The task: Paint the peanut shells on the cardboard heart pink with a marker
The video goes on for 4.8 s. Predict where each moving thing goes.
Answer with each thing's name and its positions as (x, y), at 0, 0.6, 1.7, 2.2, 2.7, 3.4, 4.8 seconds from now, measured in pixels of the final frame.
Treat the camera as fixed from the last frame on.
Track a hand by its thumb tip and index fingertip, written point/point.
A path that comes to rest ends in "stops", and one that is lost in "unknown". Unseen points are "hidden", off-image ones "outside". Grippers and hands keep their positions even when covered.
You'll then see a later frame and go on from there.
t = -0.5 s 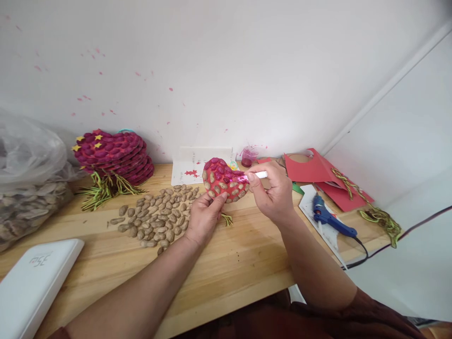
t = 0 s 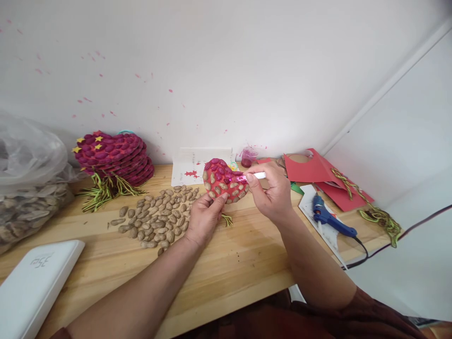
cardboard heart covered with peanut shells: (225, 183) (224, 184) (229, 185) (232, 188) stops
left hand: (231, 193)/(223, 202) (230, 196)/(230, 195) (235, 198)/(235, 200) (235, 201)/(234, 204) (234, 200)/(235, 202) (236, 201)/(236, 202) (235, 203)/(232, 211)
right hand: (250, 175)/(247, 177) (243, 181)/(241, 184) (248, 180)/(243, 181) (250, 176)/(245, 177) (252, 176)/(247, 179) (251, 177)/(247, 178) (249, 180)/(245, 182)

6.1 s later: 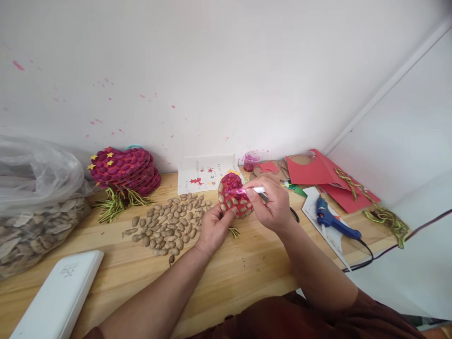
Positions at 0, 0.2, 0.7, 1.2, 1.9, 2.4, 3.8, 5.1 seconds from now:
white marker with pink tip: (247, 190) (254, 183) (260, 150) (256, 151) (261, 151) (256, 179) (255, 180) (245, 190)
right hand: (249, 189)/(246, 191) (256, 182)/(252, 183) (260, 146)/(259, 150) (253, 149)/(255, 154) (265, 146)/(265, 150) (259, 176)/(254, 179) (256, 178)/(253, 179) (248, 189)/(244, 189)

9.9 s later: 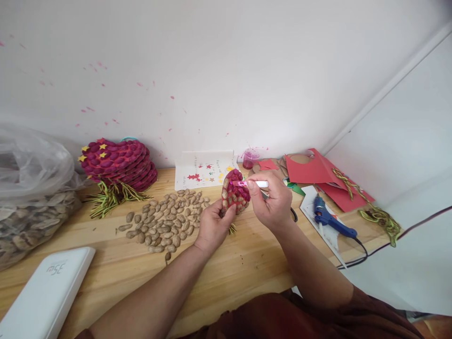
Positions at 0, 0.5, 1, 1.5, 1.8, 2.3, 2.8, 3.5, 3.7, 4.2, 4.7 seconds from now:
white marker with pink tip: (250, 184) (249, 186) (246, 188) (244, 188) (243, 189) (245, 188) (251, 181) (257, 149) (253, 152) (254, 149) (268, 149)
left hand: (235, 206)/(235, 212) (236, 207)/(235, 211) (236, 205)/(234, 209) (236, 205)/(234, 208) (235, 204)/(235, 207) (235, 204)/(235, 208) (234, 203)/(235, 204) (234, 200)/(234, 199) stops
right hand: (251, 182)/(249, 183) (248, 184)/(247, 186) (246, 187)/(243, 188) (246, 187)/(243, 189) (247, 187)/(243, 188) (247, 185)/(244, 187) (253, 180)/(250, 180) (255, 147)/(256, 153) (250, 149)/(253, 155) (252, 149)/(254, 153) (270, 144)/(268, 148)

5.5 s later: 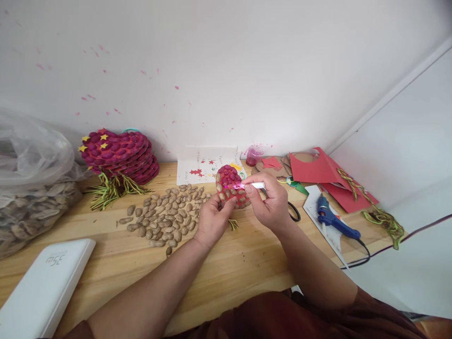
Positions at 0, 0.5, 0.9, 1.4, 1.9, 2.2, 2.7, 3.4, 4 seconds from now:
left hand: (238, 197)/(236, 196) (239, 197)/(237, 196) (237, 198)/(236, 199) (239, 198)/(235, 203) (238, 198)/(237, 201) (239, 198)/(238, 199) (241, 199)/(240, 199) (237, 199)/(235, 201) (237, 197)/(231, 204)

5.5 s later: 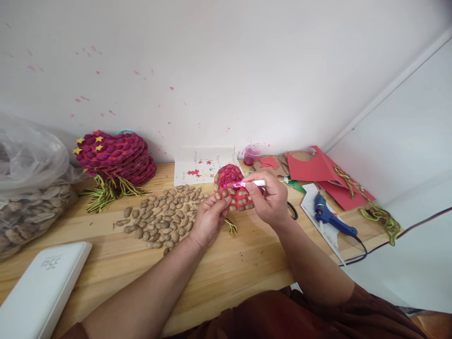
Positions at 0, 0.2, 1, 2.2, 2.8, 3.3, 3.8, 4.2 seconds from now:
left hand: (236, 196)/(225, 207) (236, 197)/(226, 206) (238, 202)/(236, 203) stops

